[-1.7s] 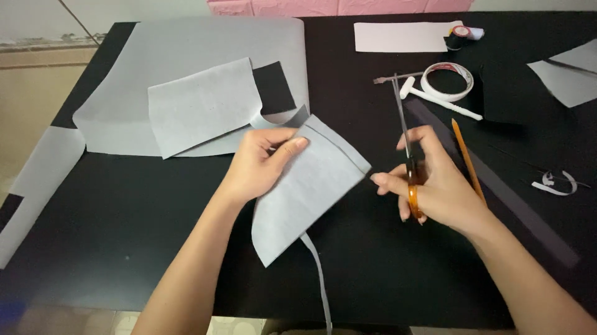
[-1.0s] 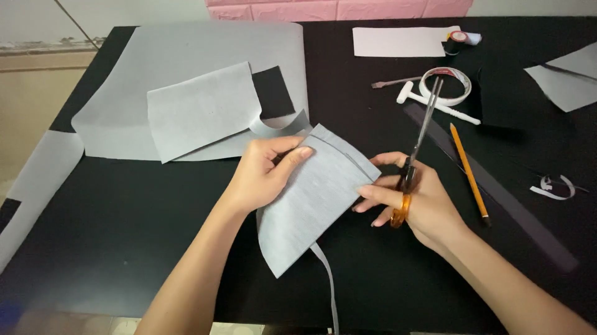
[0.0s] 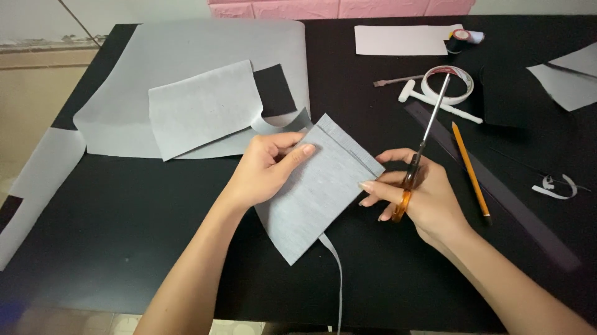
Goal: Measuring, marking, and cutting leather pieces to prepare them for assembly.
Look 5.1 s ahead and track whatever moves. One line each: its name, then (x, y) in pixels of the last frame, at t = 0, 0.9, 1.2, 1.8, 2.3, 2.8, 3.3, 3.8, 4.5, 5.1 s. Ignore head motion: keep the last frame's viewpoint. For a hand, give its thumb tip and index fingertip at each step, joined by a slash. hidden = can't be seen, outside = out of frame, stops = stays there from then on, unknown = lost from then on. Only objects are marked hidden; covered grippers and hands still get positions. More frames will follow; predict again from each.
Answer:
orange-handled scissors: (417, 160) (416, 159) (416, 161) (421, 162) (418, 163) (418, 164) (406, 170) (380, 190) (375, 195) (370, 192)
grey leather rectangle: (315, 189) (317, 194) (318, 195) (324, 197) (322, 197) (321, 198) (288, 182) (280, 179) stops
grey leather square with thin tail: (325, 238) (326, 240) (329, 241) (335, 244) (336, 244) (337, 244) (300, 224) (290, 225) stops
left hand: (309, 150)/(316, 151) (311, 142)/(311, 162) (312, 141)/(316, 155) (320, 145)/(326, 156) (314, 148)/(322, 155) (334, 166)/(331, 174) (291, 145)/(289, 160) (283, 146)/(274, 162) (292, 150)/(286, 159) (291, 149)/(284, 159)
right hand: (365, 187)/(376, 163) (365, 182)/(377, 162) (364, 180)/(379, 160) (365, 181)/(373, 162) (362, 183)/(373, 165) (361, 183)/(371, 167) (381, 204)/(389, 168) (367, 214)/(365, 204) (361, 218)/(357, 198) (361, 216)/(360, 199)

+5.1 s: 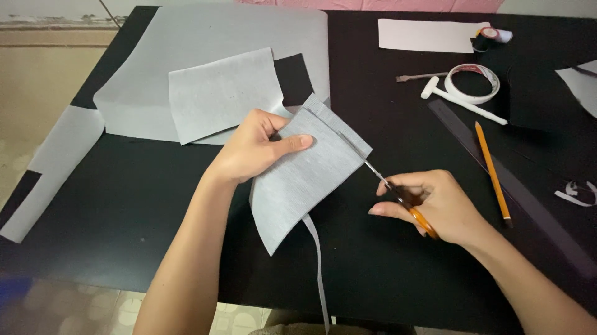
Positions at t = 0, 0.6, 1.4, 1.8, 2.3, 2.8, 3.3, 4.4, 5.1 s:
grey leather rectangle: (302, 173) (304, 174) (306, 178) (306, 179) (311, 182) (309, 183) (314, 188) (314, 188) (324, 194)
grey leather square with thin tail: (307, 220) (306, 221) (309, 228) (307, 228) (307, 232) (305, 231) (306, 236) (302, 236) (310, 243)
left hand: (316, 140)/(308, 149) (317, 143)/(311, 152) (327, 150)/(326, 150) (329, 152)/(328, 151) (334, 157)/(330, 159) (334, 158)/(329, 158) (340, 163)/(335, 165) (339, 163)/(335, 165) (353, 172)/(351, 173)
right hand: (380, 212)/(378, 195) (382, 211)/(372, 196) (382, 204)/(371, 189) (380, 207)/(367, 191) (377, 206)/(364, 199) (378, 206)/(365, 193) (372, 206)/(367, 204) (379, 210)/(372, 206) (373, 210)/(368, 199)

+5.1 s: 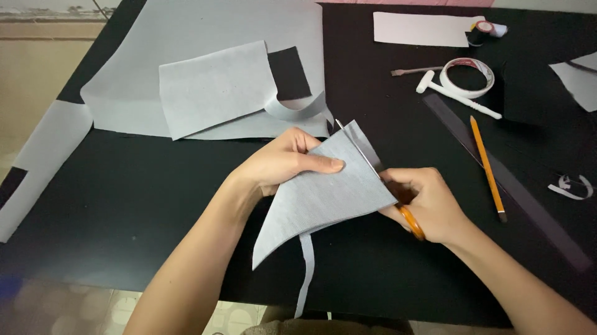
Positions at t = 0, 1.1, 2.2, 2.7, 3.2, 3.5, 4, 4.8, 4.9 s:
orange-handled scissors: (392, 191) (413, 159) (400, 166) (401, 167) (417, 156) (411, 168) (420, 166) (485, 125) (502, 122)
grey leather rectangle: (320, 190) (320, 194) (335, 215) (334, 217) (346, 197) (347, 199) (350, 193) (312, 190) (305, 196)
grey leather square with thin tail: (306, 239) (309, 242) (340, 266) (340, 266) (345, 245) (337, 245) (380, 223) (418, 147) (425, 141)
left hand: (349, 167)/(348, 168) (347, 171)/(345, 170) (356, 164)/(365, 159) (358, 164)/(367, 160) (348, 185)/(353, 171) (344, 183)/(348, 174) (336, 169)/(342, 168) (304, 166)/(308, 165) (301, 176)/(303, 173)
right hand: (370, 206)/(364, 195) (387, 160)/(385, 165) (373, 197)/(376, 178) (371, 198)/(374, 178) (383, 184)/(390, 167) (389, 194)/(391, 174) (396, 193)/(395, 174) (445, 152)/(454, 136) (452, 145)/(467, 136)

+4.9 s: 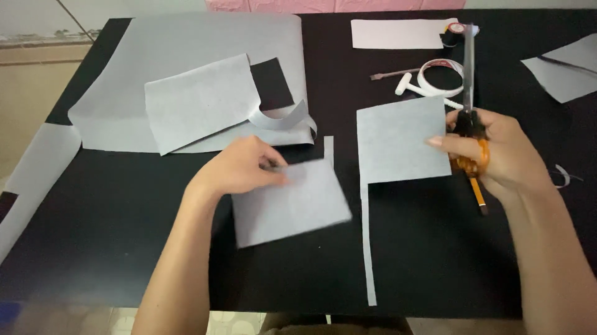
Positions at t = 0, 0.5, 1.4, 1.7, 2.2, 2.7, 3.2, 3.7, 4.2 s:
orange-handled scissors: (468, 119) (422, 146) (428, 178) stops
orange pencil: (476, 189) (476, 189) (476, 189) (476, 189) (462, 154) (468, 162) (458, 150) (337, 208) (308, 217)
clear plastic ruler: (484, 172) (484, 172) (484, 172) (484, 172) (480, 173) (440, 163) (438, 153) (285, 241) (244, 248)
grey leather rectangle: (289, 202) (255, 192) stops
grey leather square with thin tail: (403, 140) (370, 172) (382, 210) (386, 227) (379, 245) (370, 216) (363, 219) (355, 218) (355, 218)
left hand: (287, 182)/(288, 179) (257, 175)/(253, 159) (356, 229)/(376, 198) (335, 220)/(385, 222) (368, 248)/(383, 201) (354, 202)/(370, 187) (359, 206)/(356, 160) (227, 205)/(222, 198) (189, 211)/(190, 196)
right hand: (428, 143)/(442, 134) (391, 173)/(402, 155) (438, 205)/(436, 177) (453, 187)/(461, 167) (478, 179)/(479, 162) (460, 179)/(473, 177) (462, 176)/(457, 187) (349, 225)/(345, 217) (323, 237)/(326, 220)

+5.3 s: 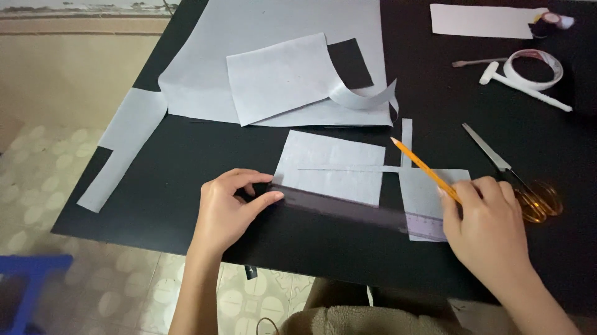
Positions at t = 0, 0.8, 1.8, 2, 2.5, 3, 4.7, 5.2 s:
orange pencil: (431, 174) (431, 171) (432, 177) (434, 174) (460, 170) (482, 159) hidden hidden
clear plastic ruler: (359, 212) (364, 214) (382, 215) (381, 212) (398, 205) (415, 234) (461, 233) (455, 240)
grey leather square with thin tail: (431, 202) (431, 202) (431, 202) (431, 202) (431, 202) (431, 202) (440, 187) (437, 190)
left hand: (279, 194)/(273, 181) (288, 195)/(264, 187) (321, 186)/(283, 179) (314, 182)/(275, 185) (294, 135)/(298, 150) (359, 101)/(349, 94) (464, 198)/(464, 149) (440, 233)/(446, 161)
right hand: (443, 199)/(453, 191) (446, 200)/(459, 205) (453, 209)/(456, 208) (455, 209)/(456, 206) (471, 199)/(460, 206) (503, 205)/(491, 157) unknown

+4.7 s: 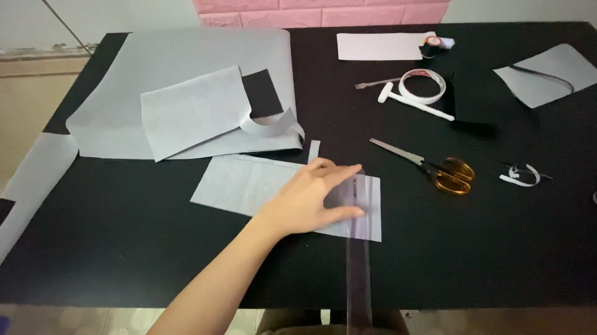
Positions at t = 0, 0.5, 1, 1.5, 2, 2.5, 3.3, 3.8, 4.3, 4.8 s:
orange pencil: hidden hidden (400, 159) (371, 151) (371, 153) (370, 153) (379, 150) (358, 178) (413, 176) (465, 143)
clear plastic ruler: (358, 249) (357, 256) (366, 262) (376, 260) (376, 259) (376, 259) (378, 258) (350, 239) (361, 267) (371, 268)
grey leather square with thin tail: (347, 206) (346, 208) (353, 211) (260, 187) (272, 190) (273, 189) (273, 189) (272, 199) (353, 195) (368, 207)
left hand: (359, 215)/(359, 169) (342, 251)/(347, 181) (351, 225)/(349, 175) (258, 172)/(260, 139) (271, 185)/(256, 156) (273, 188)/(250, 151) (275, 188)/(250, 152) (272, 195)/(263, 163) (349, 193)/(338, 156) (378, 287)/(365, 259)

